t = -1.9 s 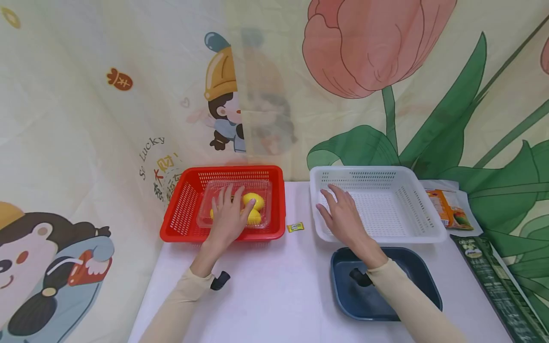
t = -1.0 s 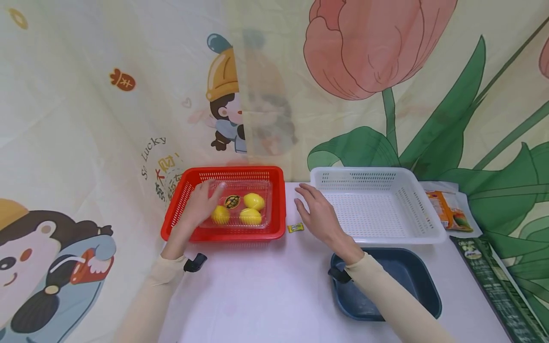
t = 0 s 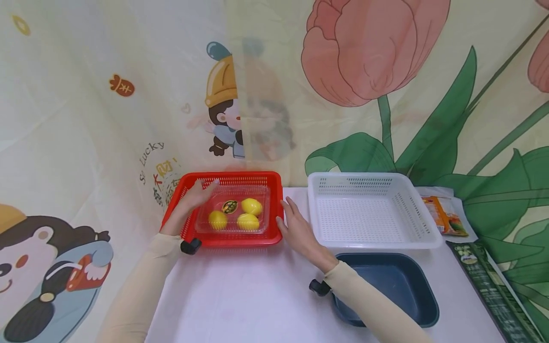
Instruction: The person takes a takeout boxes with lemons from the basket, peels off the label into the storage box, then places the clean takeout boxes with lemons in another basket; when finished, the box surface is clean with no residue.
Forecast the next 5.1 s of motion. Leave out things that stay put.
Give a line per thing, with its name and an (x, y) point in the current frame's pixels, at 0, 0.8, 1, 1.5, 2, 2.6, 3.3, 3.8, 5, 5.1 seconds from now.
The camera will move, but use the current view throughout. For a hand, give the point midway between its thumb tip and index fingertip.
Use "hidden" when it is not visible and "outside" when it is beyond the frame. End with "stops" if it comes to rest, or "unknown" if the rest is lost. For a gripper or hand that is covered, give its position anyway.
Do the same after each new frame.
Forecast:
clear plastic takeout box with lemons: (234, 208) (234, 208) (235, 207) (235, 208) (235, 208) (235, 208) (233, 205) (226, 201) (219, 241) (218, 247)
round black and gold label sticker: (229, 207) (229, 207) (230, 206) (230, 207) (231, 207) (231, 207) (229, 203) (220, 199) (211, 242) (210, 247)
left hand: (208, 182) (213, 190) (214, 191) (216, 191) (216, 190) (216, 190) (213, 188) (203, 183) (192, 212) (192, 216)

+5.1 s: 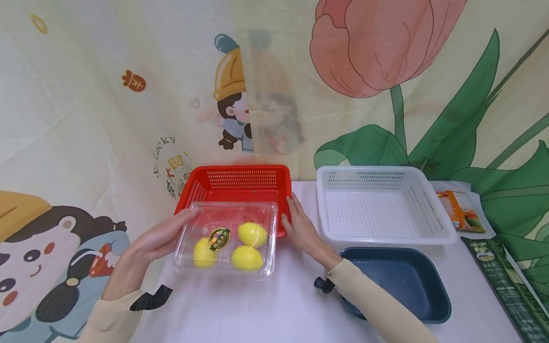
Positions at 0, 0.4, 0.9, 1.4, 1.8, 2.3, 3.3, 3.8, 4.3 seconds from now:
clear plastic takeout box with lemons: (226, 238) (227, 255) (227, 274) (236, 285) stops
round black and gold label sticker: (219, 238) (219, 256) (219, 277) (229, 287) stops
left hand: (202, 208) (200, 222) (197, 238) (204, 253) (208, 256) stops
right hand: (283, 206) (283, 206) (283, 206) (283, 206) (283, 206) (283, 206) (239, 244) (228, 288) (231, 293)

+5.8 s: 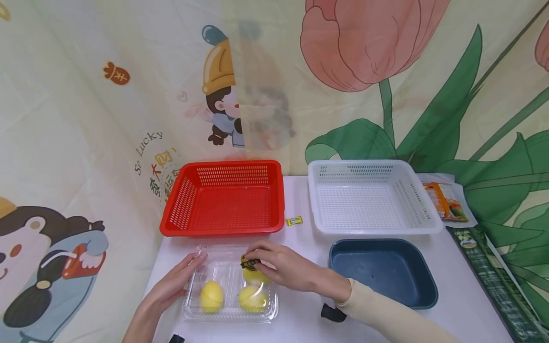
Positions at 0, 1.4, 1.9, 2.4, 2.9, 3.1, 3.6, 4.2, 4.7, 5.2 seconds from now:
round black and gold label sticker: (250, 262) (319, 242) (343, 248) (349, 261) (348, 264) stops
right hand: (248, 268) (320, 245) (344, 248) (349, 262) (345, 265) (344, 265) (346, 266) (350, 261) (349, 242) (370, 209)

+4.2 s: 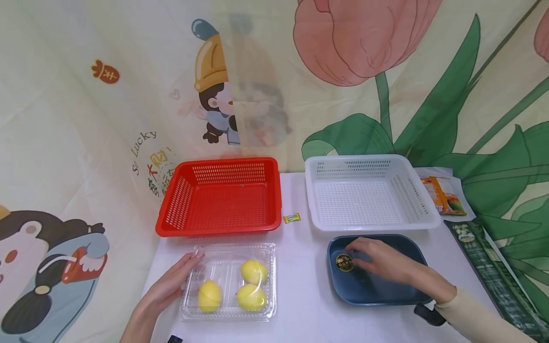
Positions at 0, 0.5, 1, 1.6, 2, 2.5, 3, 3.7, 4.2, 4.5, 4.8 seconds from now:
right hand: (348, 258) (347, 239) (367, 205) (386, 186) (397, 184) (406, 182) (409, 176) stops

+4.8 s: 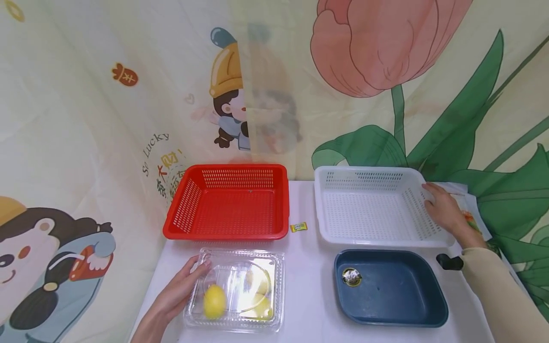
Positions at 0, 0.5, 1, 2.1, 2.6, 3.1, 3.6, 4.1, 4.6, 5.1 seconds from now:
clear plastic takeout box with lemons: (235, 290) (243, 290) (259, 265) (326, 206) (355, 196) (371, 193) (383, 195) (383, 195) (379, 197) (377, 200)
left hand: (207, 259) (211, 255) (225, 230) (290, 180) (318, 170) (337, 168) (349, 172) (348, 172) (346, 176) (346, 180)

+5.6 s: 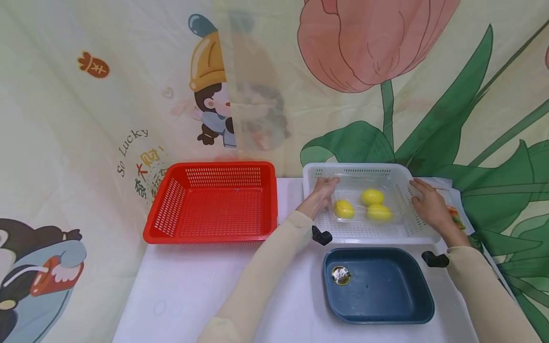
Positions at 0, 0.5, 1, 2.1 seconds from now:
left hand: (334, 179) (334, 181) (337, 182) (325, 164)

